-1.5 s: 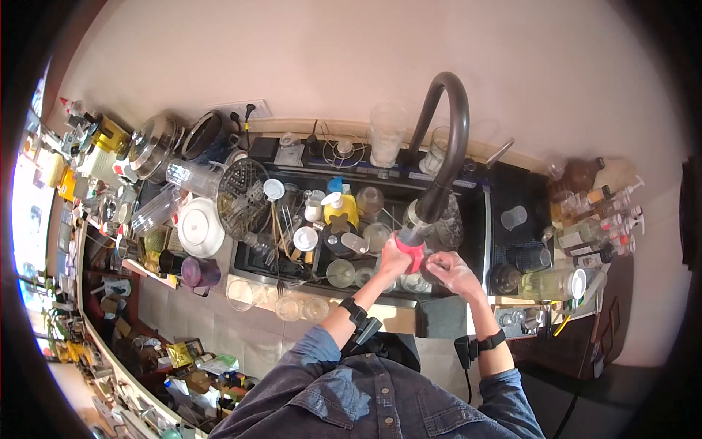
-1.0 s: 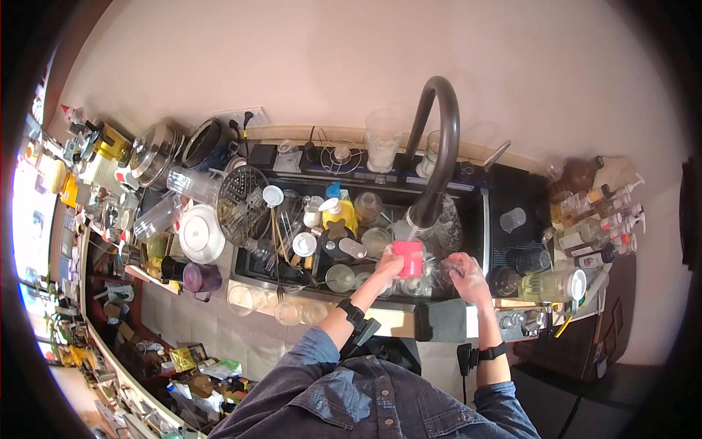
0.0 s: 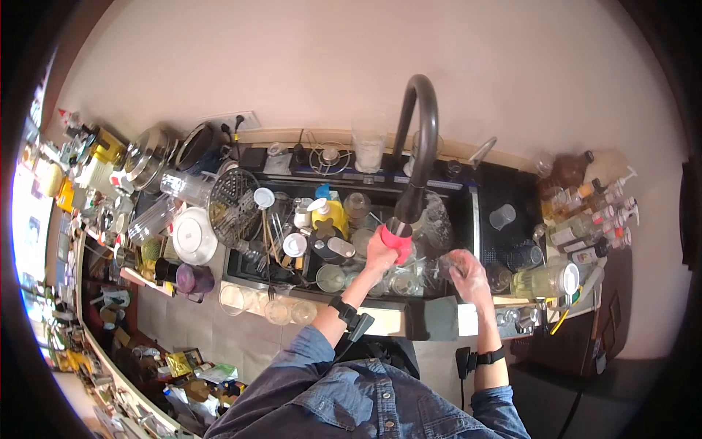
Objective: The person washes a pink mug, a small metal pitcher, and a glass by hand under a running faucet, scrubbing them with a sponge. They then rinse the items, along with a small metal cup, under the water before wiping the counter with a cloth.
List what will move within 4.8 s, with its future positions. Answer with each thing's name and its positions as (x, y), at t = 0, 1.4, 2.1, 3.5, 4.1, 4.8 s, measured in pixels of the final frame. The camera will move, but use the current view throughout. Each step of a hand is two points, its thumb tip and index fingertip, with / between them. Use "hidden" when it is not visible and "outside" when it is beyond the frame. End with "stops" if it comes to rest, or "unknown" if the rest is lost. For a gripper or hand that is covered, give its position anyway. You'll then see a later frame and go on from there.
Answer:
pink mug with handle: (396, 243) (393, 253) (398, 270) (399, 292) (391, 280) (385, 294)
gray soapy sponge: (451, 267) (369, 197) (441, 246) hidden hidden hidden
left hand: (399, 248)/(392, 227) (403, 257)/(386, 234) (401, 280)/(395, 251) (391, 301)/(402, 273) (385, 269)/(391, 261) (373, 274)/(387, 280)
right hand: (455, 271)/(456, 256) (374, 195)/(359, 186) (439, 249)/(444, 238) (396, 302)/(392, 292) (376, 287)/(385, 258) (390, 297)/(392, 278)

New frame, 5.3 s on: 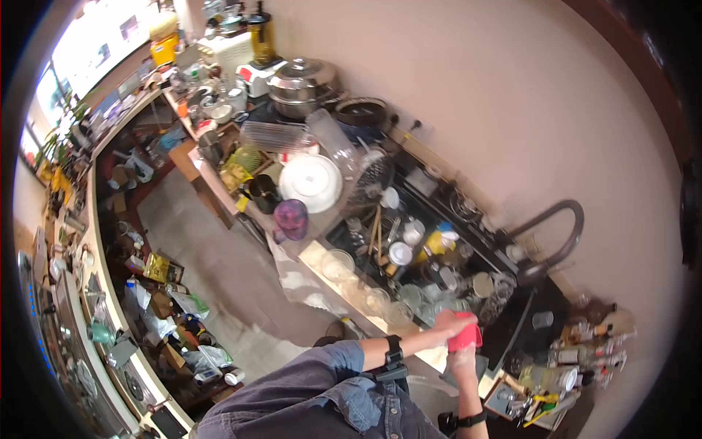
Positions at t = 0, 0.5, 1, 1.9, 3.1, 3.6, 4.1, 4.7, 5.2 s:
pink mug with handle: (464, 333) (496, 320) (485, 325) (476, 336) (491, 330) (492, 334) (488, 332) (490, 329) (484, 333)
left hand: (476, 319)/(465, 322) (499, 302)/(498, 305) (491, 306)/(485, 313) (486, 319)/(476, 325) (494, 311)/(500, 313) (504, 323)/(500, 322) (501, 320)/(500, 319) (500, 313)/(499, 314) (497, 322)/(488, 323)
right hand: (452, 348)/(452, 333) (496, 327)/(500, 320) (487, 343)/(486, 336) (463, 349)/(462, 339) (474, 343)/(477, 330) (474, 345)/(478, 330) (471, 343)/(474, 328) (495, 327)/(488, 320) (465, 347)/(466, 334)

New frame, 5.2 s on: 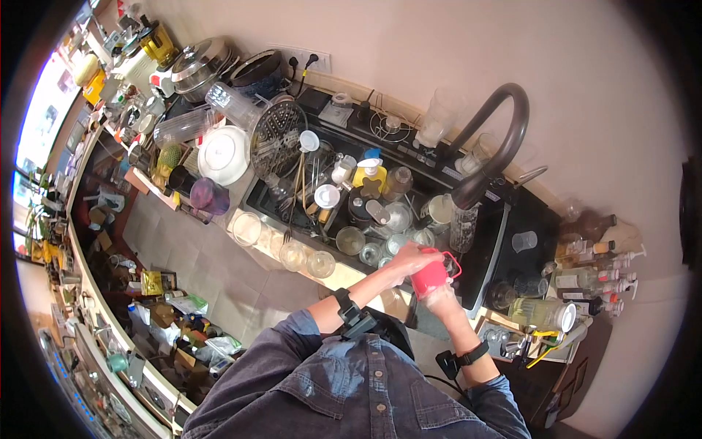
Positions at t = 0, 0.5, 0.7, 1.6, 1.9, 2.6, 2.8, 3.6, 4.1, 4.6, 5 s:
left hand: (442, 258)/(436, 259) (439, 253)/(439, 249) (434, 246)/(434, 245) (436, 257)/(435, 264) (434, 254)/(430, 261) (441, 253)/(436, 258) (443, 249)/(441, 249) (435, 246)/(430, 255) (437, 245)/(431, 253) (439, 247)/(441, 238) (440, 244)/(445, 235)
right hand: (419, 289)/(416, 275) (441, 266)/(433, 258) (425, 277)/(427, 268) (428, 299)/(427, 298) (429, 296)/(430, 295) (430, 282)/(429, 273) (437, 265)/(430, 257) (425, 286)/(422, 280) (433, 286)/(432, 276) (443, 265)/(433, 256) (448, 260)/(436, 253)

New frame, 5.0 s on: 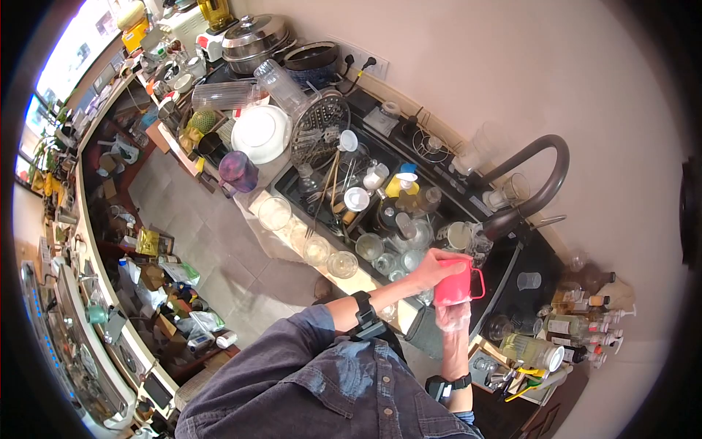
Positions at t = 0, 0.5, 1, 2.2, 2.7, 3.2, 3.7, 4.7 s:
pink mug with handle: (453, 281) (459, 279) (458, 294) (443, 270) (447, 274) (444, 282) (450, 287) (445, 273)
gray soapy sponge: hidden hidden hidden (491, 316) (459, 294) hidden hidden (453, 292)
left hand: (464, 268)/(469, 261) (464, 264)/(467, 259) (472, 285)/(466, 274) (444, 243)/(454, 256) (452, 250)/(450, 256) (453, 265)/(447, 266) (462, 272)/(457, 268) (448, 251)/(446, 258)
right hand: (464, 285)/(453, 276) (450, 294)/(451, 280) (461, 298)/(455, 286) (497, 324)/(495, 307) (467, 303)/(469, 287) (431, 302)/(430, 289) (436, 301)/(438, 283) (457, 299)/(456, 281)

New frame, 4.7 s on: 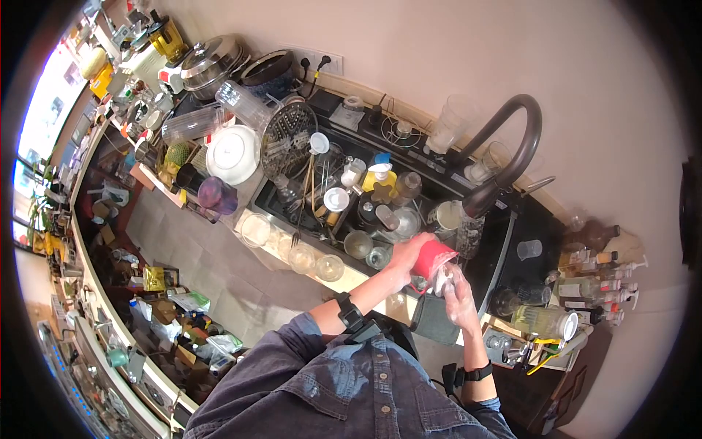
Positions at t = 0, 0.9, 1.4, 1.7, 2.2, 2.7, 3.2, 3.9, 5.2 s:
pink mug with handle: (433, 259) (443, 253) (442, 253) (441, 259) (446, 253) (451, 264) (441, 255) (441, 262) (444, 263)
gray soapy sponge: (442, 278) (465, 256) (469, 261) (463, 267) (472, 258) (472, 261) (466, 271) (460, 277) (464, 270)
left hand: (431, 236)/(432, 243) (449, 253)/(442, 232) (446, 244)/(436, 238) (438, 238)/(444, 244) (456, 253)/(442, 234) (457, 279)/(456, 248) (445, 245)/(435, 237) (436, 239)/(436, 245) (434, 241)/(440, 242)
right hand: (447, 285)/(444, 266) (471, 247)/(461, 246) (469, 256)/(461, 257) (460, 266)/(458, 261) (476, 251)/(465, 259) (474, 249)/(463, 245) (463, 267)/(458, 267) (452, 279)/(455, 268) (465, 270)/(463, 256)

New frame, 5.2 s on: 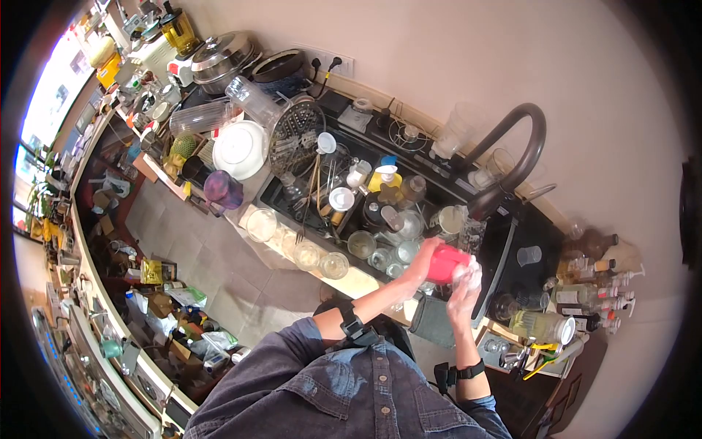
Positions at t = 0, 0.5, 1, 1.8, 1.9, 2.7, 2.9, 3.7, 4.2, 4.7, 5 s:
pink mug with handle: (448, 264) (439, 265) (446, 267) (448, 284) (448, 282) (436, 255) (437, 258) (426, 261) (426, 274) (432, 282) (433, 277)
gray soapy sponge: (467, 271) (462, 266) (468, 262) (469, 270) (469, 268) (465, 260) (463, 260) (449, 273) hidden hidden hidden
left hand: (439, 242)/(444, 244) (444, 255)/(441, 251) (451, 275)/(446, 250) (438, 306)/(459, 290) (445, 298)/(457, 275) (443, 255)/(429, 239) (445, 259)/(432, 242) (427, 244)/(427, 243) (430, 254)/(430, 258) (438, 262)/(434, 263) (439, 257)/(438, 259)
right hand: (469, 271)/(466, 258) (465, 264)/(457, 257) (469, 258)/(461, 257) (474, 265)/(463, 265) (472, 264)/(462, 263) (464, 256)/(458, 253) (465, 254)/(457, 257) (449, 271)/(443, 260) (422, 291)/(422, 277) (426, 296)/(426, 284) (433, 292)/(433, 279)

